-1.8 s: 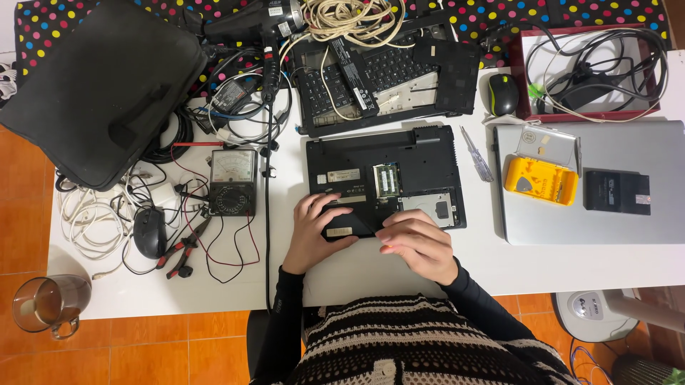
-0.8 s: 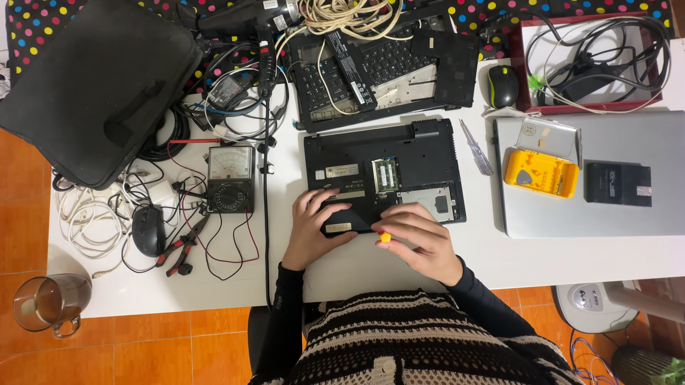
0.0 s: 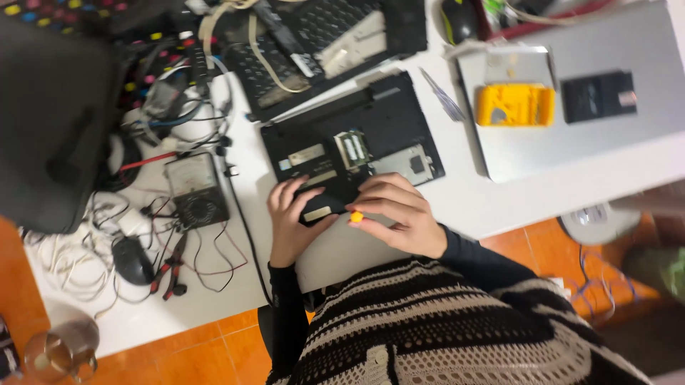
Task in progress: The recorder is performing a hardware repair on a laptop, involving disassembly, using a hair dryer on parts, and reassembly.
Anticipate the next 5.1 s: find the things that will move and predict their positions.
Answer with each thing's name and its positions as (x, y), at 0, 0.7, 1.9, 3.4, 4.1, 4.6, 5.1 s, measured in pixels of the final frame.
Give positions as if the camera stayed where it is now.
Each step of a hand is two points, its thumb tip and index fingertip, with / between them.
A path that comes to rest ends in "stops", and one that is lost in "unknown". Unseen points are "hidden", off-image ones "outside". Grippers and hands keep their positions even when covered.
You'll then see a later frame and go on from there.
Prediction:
yellow and red handled screwdriver: (355, 217) (348, 220) (422, 207) (428, 144) stops
black L-shaped laptop cover panel: (405, 24) (405, 24) (405, 24) (405, 24) (398, 14) outside (431, 77)
left hand: (334, 216)/(320, 191) (337, 213)/(323, 188) (332, 218)/(315, 189) (304, 162)/(277, 137) (302, 164)/(280, 138) stops
right hand: (352, 225)/(352, 207) (354, 231)/(354, 210) (406, 215)/(418, 193) (381, 141)/(388, 104) (413, 66)/(404, 26) (449, 16)/(445, 14) (507, 68)/(491, 62)

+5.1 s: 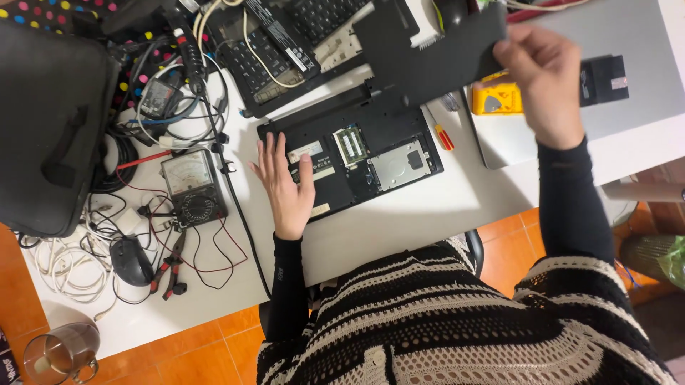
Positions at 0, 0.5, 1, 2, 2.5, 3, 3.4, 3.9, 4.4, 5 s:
black L-shaped laptop cover panel: (428, 62) (414, 145) (382, 176) (320, 236) (240, 304) (224, 307) (236, 298) (235, 241) (242, 217) (246, 222)
black hair dryer: (144, 9) hidden hidden hidden outside outside outside (478, 161) (486, 161) (456, 161)
left hand: (306, 158)/(283, 135) (393, 213)/(334, 152) (342, 183)/(322, 153) (302, 213)/(261, 185) (207, 302)/(195, 263) (189, 308)/(180, 268) (197, 297)/(180, 255) (192, 231)/(191, 189) (207, 207)/(236, 167) (205, 218)/(200, 175)
right hand: (506, 48)/(488, 42) (480, 134)/(468, 130) (437, 165)/(424, 147) (361, 265)/(340, 234) (147, 12)/outside outside (234, 4)/outside (483, 212)/(514, 187) (494, 208)/(532, 194) (464, 208)/(489, 164)

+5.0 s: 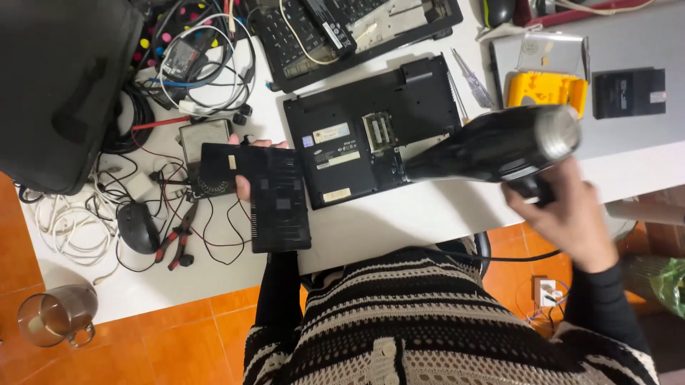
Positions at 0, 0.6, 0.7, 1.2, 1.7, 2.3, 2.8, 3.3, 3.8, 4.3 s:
black L-shaped laptop cover panel: (274, 190) (275, 182) (275, 182) (274, 185) (261, 183) (262, 184) (263, 175) (259, 154) (265, 156) (268, 158)
black hair dryer: (503, 147) (351, 86) (355, 82) (568, 111) (404, 171) (463, 64) (536, 159) (544, 160) (494, 137) (570, 155)
left hand: (234, 179)/(233, 138) (233, 177)/(228, 138) (232, 178)/(229, 136) (233, 178)/(239, 136) (223, 178)/(233, 136) (225, 179)/(234, 136) (225, 172)/(225, 137) (217, 146)/(217, 113) (225, 151)/(221, 117) (227, 150)/(223, 117)
right hand: (507, 195)/(540, 150) (377, 131)/(397, 100) (381, 125)/(400, 95) (545, 167)/(589, 154) (429, 207)/(437, 165) (468, 123)/(497, 101) (528, 206)/(567, 188) (534, 208)/(574, 194) (486, 183)/(520, 154) (543, 198)/(586, 189)

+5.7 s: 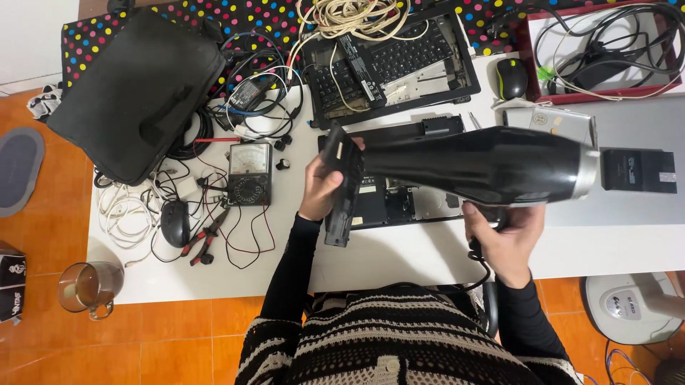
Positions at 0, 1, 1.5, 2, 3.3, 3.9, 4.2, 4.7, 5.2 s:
black L-shaped laptop cover panel: (344, 180) (325, 172) (347, 189) (349, 187) (323, 170) (311, 178) (310, 179) (309, 178) (292, 205)
black hair dryer: (492, 167) (461, 185) (488, 171) (497, 169) (473, 185) (449, 180) (437, 184) (442, 190) (419, 26)
left hand: (338, 175)/(353, 144) (309, 168)/(320, 129) (343, 185)/(356, 153) (347, 185)/(358, 149) (305, 162)/(318, 131) (288, 168)/(298, 136) (286, 171)/(295, 137) (283, 171)/(293, 136) (272, 193)/(284, 160)
right hand: (468, 206)/(501, 183) (459, 224)/(481, 192) (466, 208)/(500, 185) (473, 207)/(510, 185) (462, 222)/(490, 197) (444, 220)/(468, 190) (439, 223)/(461, 190) (445, 228)/(466, 199) (408, 80)/(444, 59)

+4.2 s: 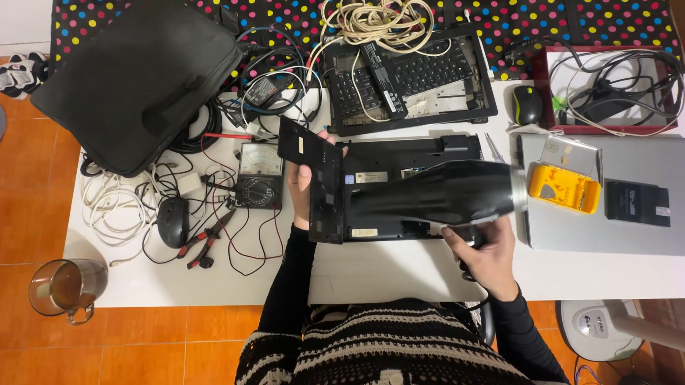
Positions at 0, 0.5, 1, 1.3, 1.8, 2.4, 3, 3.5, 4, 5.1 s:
black L-shaped laptop cover panel: (323, 179) (322, 177) (306, 202) (234, 275) (256, 324) (329, 226) (452, 175) (444, 202) (452, 205) (447, 211)
black hair dryer: (449, 194) (452, 200) (452, 37) (325, 13) (316, 37) hidden hidden hidden hidden hidden
left hand: (301, 168)/(310, 135) (299, 167)/(308, 134) (288, 189)/(300, 157) (195, 250)/(210, 221) (185, 217)/(186, 190) (304, 198)/(310, 171) (406, 161)/(404, 141) (413, 179)/(415, 162) (413, 240)/(408, 166) (422, 254)/(410, 171)
right hand: (448, 232)/(473, 202) (453, 238)/(475, 211) (434, 89)/(472, 72) (327, 12)/(338, 11) (317, 49)/(324, 49) (414, 146)/(401, 114) (492, 198)/(524, 139) (473, 239)/(476, 188) (487, 238)/(479, 197) (480, 243)/(471, 202)

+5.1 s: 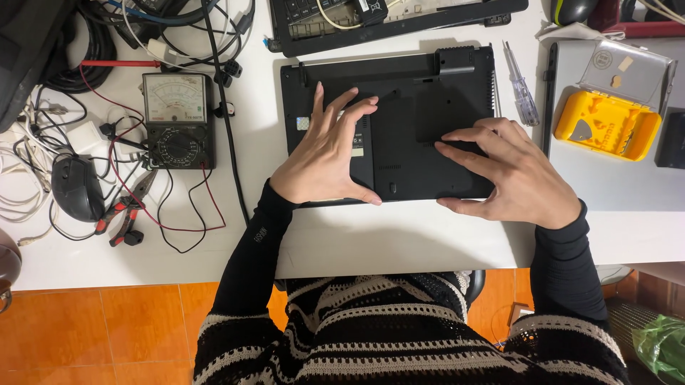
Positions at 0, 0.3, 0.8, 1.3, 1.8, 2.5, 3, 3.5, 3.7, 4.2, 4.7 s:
left hand: (380, 209)/(367, 106) (382, 209)/(369, 107) (383, 209)/(374, 106) (385, 212)/(376, 109) (377, 183)/(363, 90) (365, 159)/(372, 100) (372, 163)/(384, 112) (383, 166)/(385, 106) (381, 159)/(368, 101) (388, 159)/(379, 101) (407, 171)/(400, 112)
right hand: (447, 200)/(441, 150) (444, 200)/(440, 152) (445, 205)/(437, 157) (444, 208)/(436, 163) (446, 205)/(438, 160) (447, 207)/(438, 167) (445, 206)/(437, 170) stops

